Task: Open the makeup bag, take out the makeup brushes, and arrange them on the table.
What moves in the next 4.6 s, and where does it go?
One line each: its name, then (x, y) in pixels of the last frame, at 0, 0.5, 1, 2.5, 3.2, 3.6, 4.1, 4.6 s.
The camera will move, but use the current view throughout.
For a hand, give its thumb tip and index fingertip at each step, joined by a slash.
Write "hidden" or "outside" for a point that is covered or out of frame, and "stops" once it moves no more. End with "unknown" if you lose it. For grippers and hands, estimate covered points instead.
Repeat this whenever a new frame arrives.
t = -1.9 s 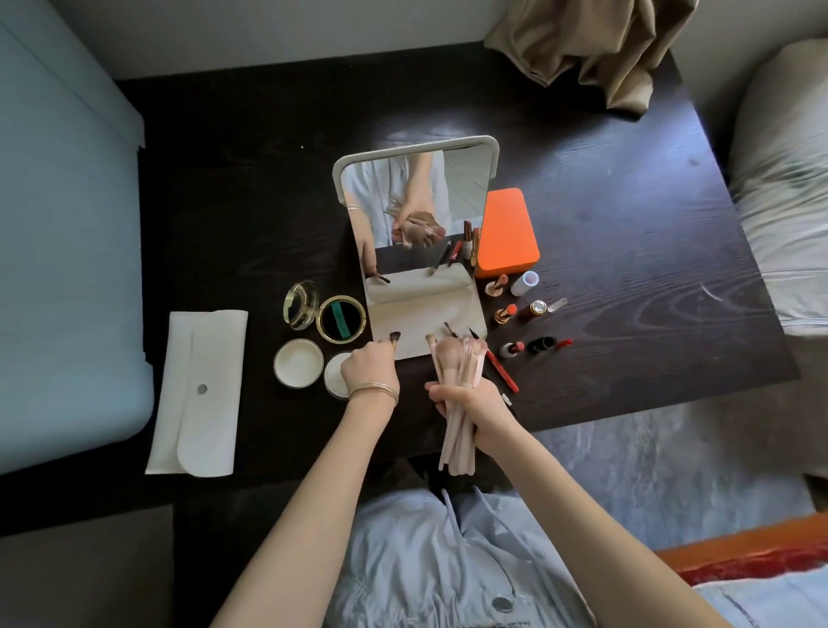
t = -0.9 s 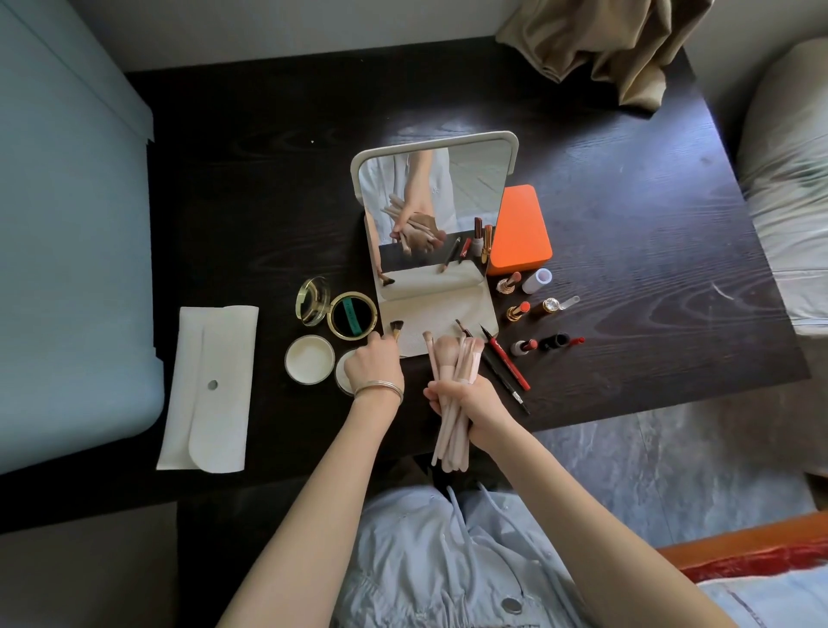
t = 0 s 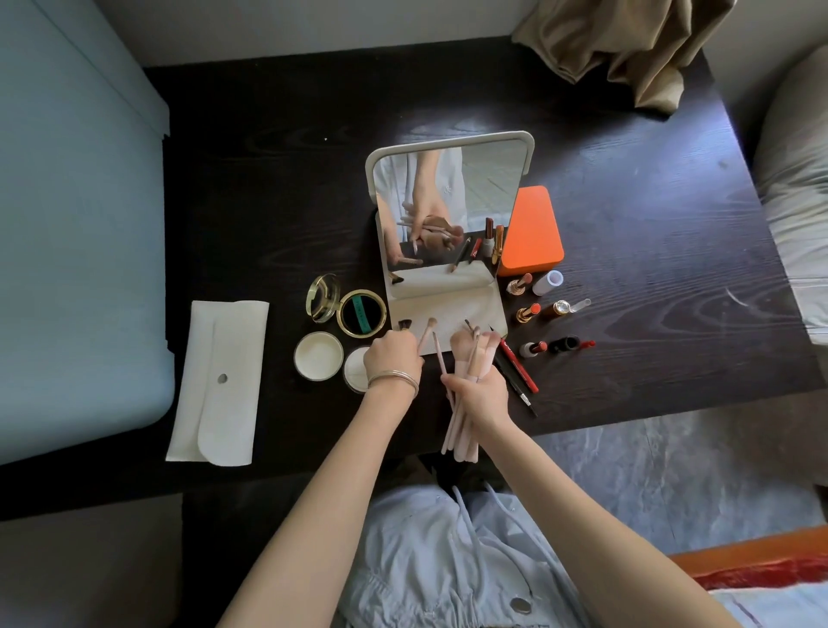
bunch of pink makeup brushes: (468, 385) (462, 382) (447, 374) (449, 377) (432, 370) (431, 372) (434, 374) (441, 374)
left hand: (418, 355)/(404, 350) (414, 360)/(403, 349) (404, 351)/(395, 339) (427, 359)/(429, 358) (412, 351)/(410, 349) (418, 352)/(409, 339) (423, 349)/(420, 346) (424, 350)/(421, 342)
right hand: (442, 376)/(458, 374) (439, 370)/(454, 367) (426, 364)/(439, 359) (433, 377)/(432, 363) (419, 358)/(432, 353) (425, 358)/(439, 356) (437, 363)/(441, 347) (446, 366)/(443, 359)

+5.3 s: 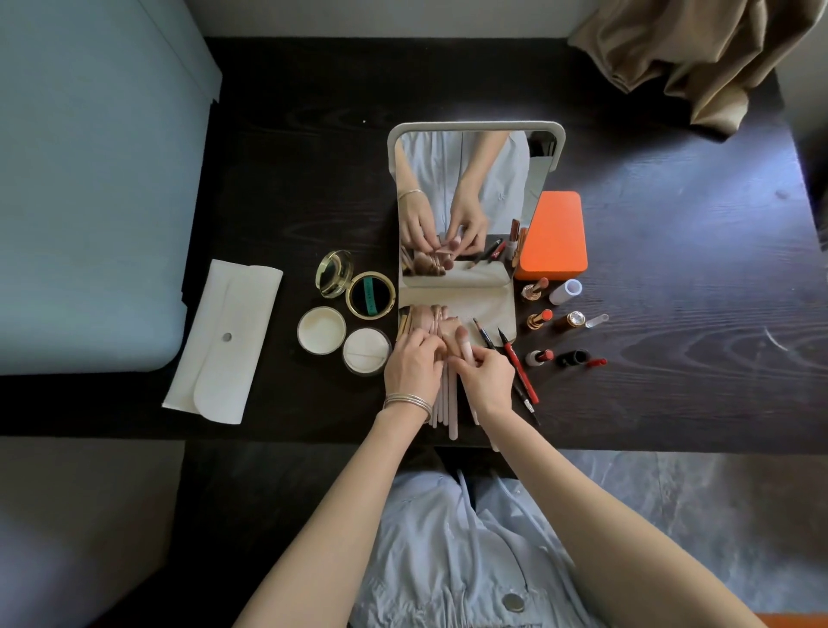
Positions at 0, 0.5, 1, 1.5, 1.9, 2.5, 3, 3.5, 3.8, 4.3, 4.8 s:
thick pink makeup brush: (472, 369) (458, 379) (479, 389) (474, 377) (475, 371) stops
left hand: (440, 354)/(442, 346) (436, 353)/(435, 351) (442, 372)/(438, 360) (449, 365)/(439, 358) (455, 360)/(445, 360) (458, 364)/(445, 358) (450, 357)/(445, 346) (445, 366)/(450, 332) (444, 364)/(451, 321) (442, 364)/(455, 315) (423, 366)/(423, 341)
right hand: (450, 356)/(449, 364) (432, 348)/(428, 344) (457, 356)/(450, 366) (469, 367)/(468, 347) (469, 354)/(470, 317) (483, 384)/(475, 369) (487, 383)/(473, 361) (491, 384)/(472, 358) (482, 389)/(463, 360) stops

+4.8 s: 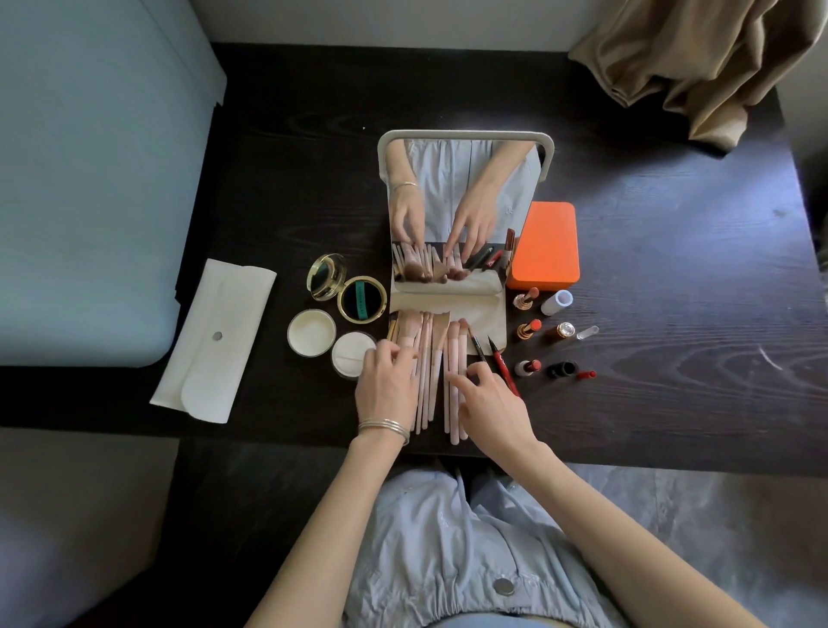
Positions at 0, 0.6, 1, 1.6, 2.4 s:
left hand: (410, 372)/(412, 347) (415, 442)/(413, 389) (427, 427)/(425, 376) (421, 445)/(419, 396) (393, 431)/(394, 387)
right hand: (468, 400)/(449, 368) (466, 397)/(449, 370) (461, 420)/(449, 374) (437, 426)/(442, 360) (428, 420)/(423, 375)

